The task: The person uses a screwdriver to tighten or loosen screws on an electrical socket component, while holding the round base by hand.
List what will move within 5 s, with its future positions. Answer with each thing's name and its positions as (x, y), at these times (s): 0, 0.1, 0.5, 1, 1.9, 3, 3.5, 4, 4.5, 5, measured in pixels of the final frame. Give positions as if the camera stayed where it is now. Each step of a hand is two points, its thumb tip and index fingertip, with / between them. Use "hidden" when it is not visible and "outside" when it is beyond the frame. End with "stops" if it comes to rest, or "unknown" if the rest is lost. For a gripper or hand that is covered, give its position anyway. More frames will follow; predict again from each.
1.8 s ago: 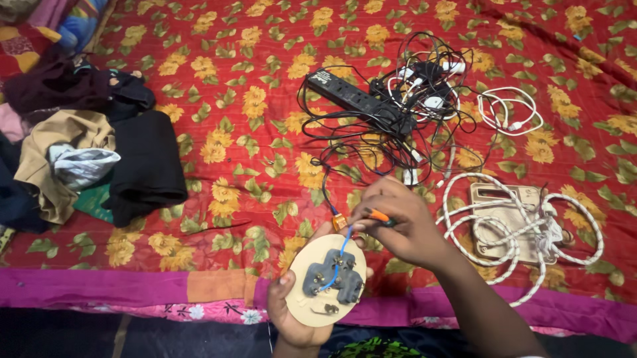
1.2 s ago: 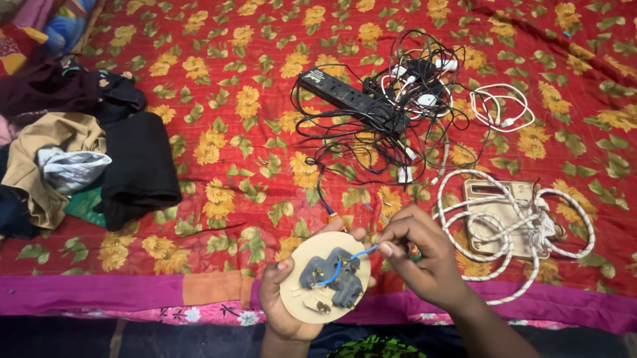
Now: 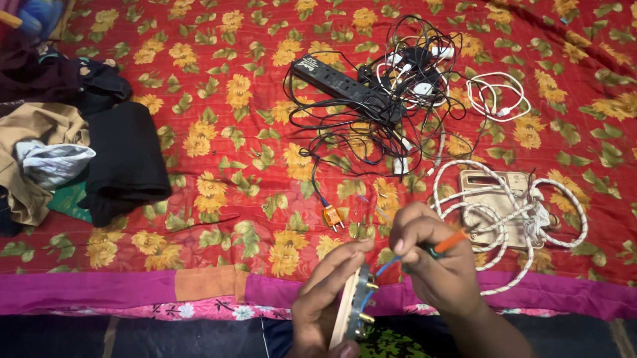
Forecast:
round beige socket plate with grey terminal block: (352, 303) (351, 303) (342, 293) (334, 287) (332, 294) (333, 297) (336, 288) (337, 280) (323, 276) (317, 280)
orange and green screwdriver: (448, 243) (454, 259) (469, 275) (412, 321) (385, 309) (394, 272) (394, 265) (394, 253) (384, 308) (356, 317)
short blue wire piece: (386, 266) (386, 271) (390, 267) (379, 254) (338, 262) (332, 280) (339, 262) (348, 232) (331, 228) (322, 233)
short blue wire piece: (367, 296) (364, 297) (358, 288) (349, 283) (355, 311) (361, 305) (364, 303) (360, 288) (343, 277) (341, 266)
left hand: (353, 341)/(360, 255) (354, 343)/(357, 253) (341, 338)/(347, 246) (322, 323)/(332, 234) (333, 331)/(327, 247) (341, 344)/(333, 268) (335, 333)/(340, 243) (319, 276)/(348, 224) (300, 262)/(332, 219) (293, 262)/(324, 221)
right hand: (405, 255)/(401, 252) (407, 267)/(405, 265) (416, 259)/(419, 260) (366, 309)/(368, 287) (353, 293)/(366, 297) (363, 290)/(370, 297) (368, 282)/(373, 297) (366, 274)/(385, 286) (350, 303)/(349, 271) (349, 293)/(335, 275)

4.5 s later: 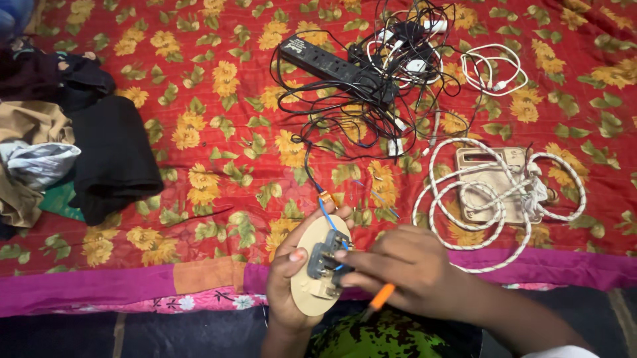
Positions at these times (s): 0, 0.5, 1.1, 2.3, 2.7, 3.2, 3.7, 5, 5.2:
round beige socket plate with grey terminal block: (320, 265) (315, 269) (321, 288) (364, 297) (367, 239) (403, 227) (391, 233) (370, 232) (356, 231)
orange and green screwdriver: (383, 295) (355, 305) (418, 263) (426, 285) (432, 246) (471, 230) (453, 241) (409, 257) (405, 259)
short blue wire piece: (327, 216) (317, 222) (332, 242) (336, 308) (339, 263) (190, 239) (334, 198) (378, 191) (378, 191)
short blue wire piece: (340, 266) (338, 254) (360, 270) (377, 278) (381, 241) (421, 223) (409, 229) (388, 238) (377, 242)
left hand: (296, 253)/(328, 207) (289, 252)/(320, 209) (292, 272)/(346, 227) (357, 321)/(357, 277) (347, 264)/(337, 258) (207, 235)/(214, 233) (346, 198)/(345, 189) (372, 246)/(379, 202) (361, 242)/(366, 199)
right hand: (348, 291)/(346, 260) (347, 281)/(332, 264) (385, 272)/(381, 278) (386, 272)/(385, 267) (393, 234)/(395, 236) (433, 215)/(434, 216) (419, 223)/(422, 223) (395, 247)/(401, 245) (381, 251)/(401, 257)

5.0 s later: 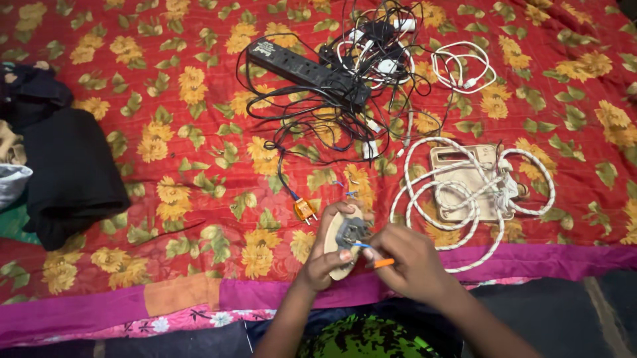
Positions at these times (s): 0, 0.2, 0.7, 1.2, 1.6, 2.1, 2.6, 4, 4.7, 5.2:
round beige socket plate with grey terminal block: (344, 241) (330, 242) (300, 225) (266, 238) (283, 238) (293, 244) (321, 269) (253, 270) (254, 277) (252, 281)
orange and green screwdriver: (384, 263) (380, 266) (370, 303) (373, 208) (365, 230) (337, 203) (393, 140) (315, 279) (317, 286) (316, 293)
short blue wire piece: (362, 246) (351, 251) (341, 278) (361, 202) (347, 206) stops
left hand: (346, 256)/(351, 208) (335, 254)/(338, 207) (314, 238)/(313, 197) (272, 254)/(259, 198) (277, 254)/(280, 194) (297, 245)/(296, 197) (307, 255)/(325, 214) (188, 296)/(218, 206) (187, 307)/(211, 224) (186, 316)/(204, 232)
right hand: (370, 253)/(376, 251) (355, 259)/(377, 264) (339, 280)/(356, 287) (372, 211)/(374, 203) (336, 235)/(330, 224) (310, 217)/(308, 217) (374, 144)/(379, 141) (332, 292)/(313, 266) (334, 295)/(317, 271) (328, 306)/(311, 282)

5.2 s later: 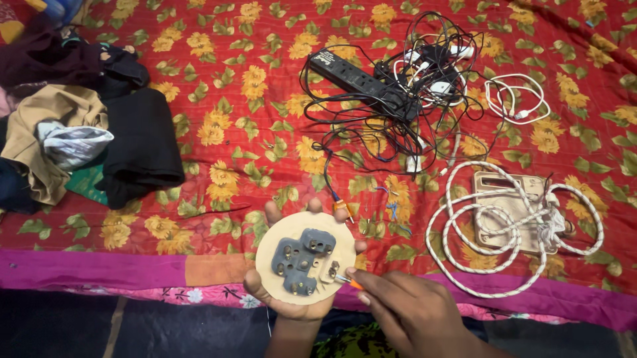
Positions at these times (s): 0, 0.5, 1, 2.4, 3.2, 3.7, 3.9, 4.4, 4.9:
round beige socket plate with grey terminal block: (305, 258) (305, 259) (305, 262) (305, 265) (315, 283) (321, 266) (247, 248) (306, 252) (301, 252)
orange and green screwdriver: (356, 284) (357, 283) (358, 274) (393, 279) (384, 272) (375, 289) (407, 285) (367, 278) (349, 275)
left hand: (245, 276)/(269, 206) (252, 287)/(272, 212) (267, 300)/(278, 219) (279, 266)/(308, 207) (321, 338)/(323, 243) (313, 312)/(321, 228) (197, 279)/(221, 202) (261, 286)/(298, 180) (233, 284)/(291, 179)
right hand: (366, 299)/(354, 272) (370, 298)/(359, 272) (386, 298)/(360, 268) (367, 259)/(376, 276) (371, 263)/(365, 270) (390, 289)/(391, 310) (410, 289)/(394, 297) (377, 296)/(343, 269) (374, 287)/(353, 266)

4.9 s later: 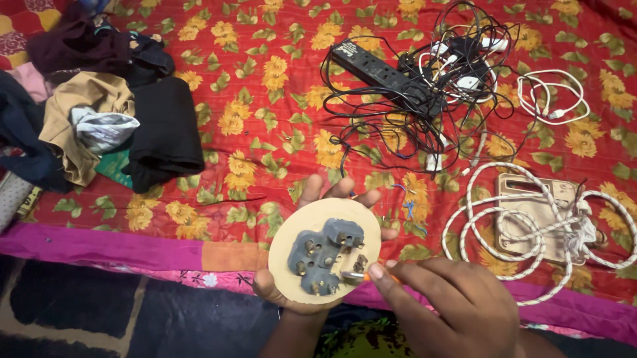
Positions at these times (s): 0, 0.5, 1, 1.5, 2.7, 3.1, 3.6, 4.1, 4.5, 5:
round beige socket plate with grey terminal block: (324, 251) (324, 256) (331, 260) (328, 257) (330, 256) (328, 255) (333, 256) (333, 259) (327, 260) (323, 267)
orange and green screwdriver: (372, 277) (426, 264) (403, 282) (371, 300) (340, 274) (343, 272) (359, 264) (355, 267) (348, 261) (372, 269)
left hand: (257, 277)/(318, 177) (260, 279)/(320, 181) (272, 288)/(324, 191) (277, 289)/(317, 192) (282, 284)/(316, 192) (289, 288)/(317, 194) (306, 281)/(339, 189) (308, 280)/(337, 196) (309, 267)/(335, 205) (302, 273)/(334, 210)
right hand: (398, 293)/(377, 269) (432, 275)/(410, 260) (403, 288)/(396, 260) (397, 317)/(384, 296) (384, 315)/(348, 276) (388, 308)/(353, 274) (405, 299)/(376, 265) (405, 302)/(373, 265) (402, 301)/(361, 255) (402, 296)/(377, 265)

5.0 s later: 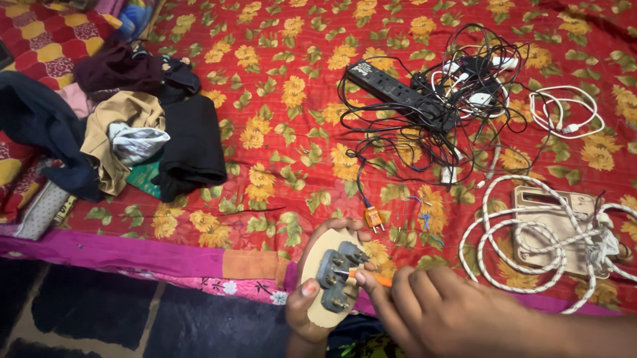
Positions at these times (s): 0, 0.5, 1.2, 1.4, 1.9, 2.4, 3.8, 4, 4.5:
round beige socket plate with grey terminal block: (332, 276) (343, 286) (350, 283) (349, 279) (337, 276) (330, 277) (329, 271) (321, 284) (322, 282)
orange and green screwdriver: (380, 279) (397, 281) (398, 269) (396, 269) (361, 277) (376, 312) (360, 279) (349, 279) (348, 274)
left hand: (312, 281)/(344, 222) (324, 271)/(369, 230) (329, 257)/(373, 234) (333, 265)/(368, 233) (338, 291)/(350, 226) (342, 320)/(348, 231) (343, 301)/(337, 227) (323, 295)/(332, 233) (306, 273)/(332, 232)
right hand: (411, 308)/(386, 276) (446, 279)/(423, 268) (417, 272)/(401, 254) (417, 283)/(392, 260) (392, 304)/(372, 288) (380, 309)/(366, 312) (392, 306)/(369, 283) (379, 310)/(355, 279) (385, 283)/(354, 257)

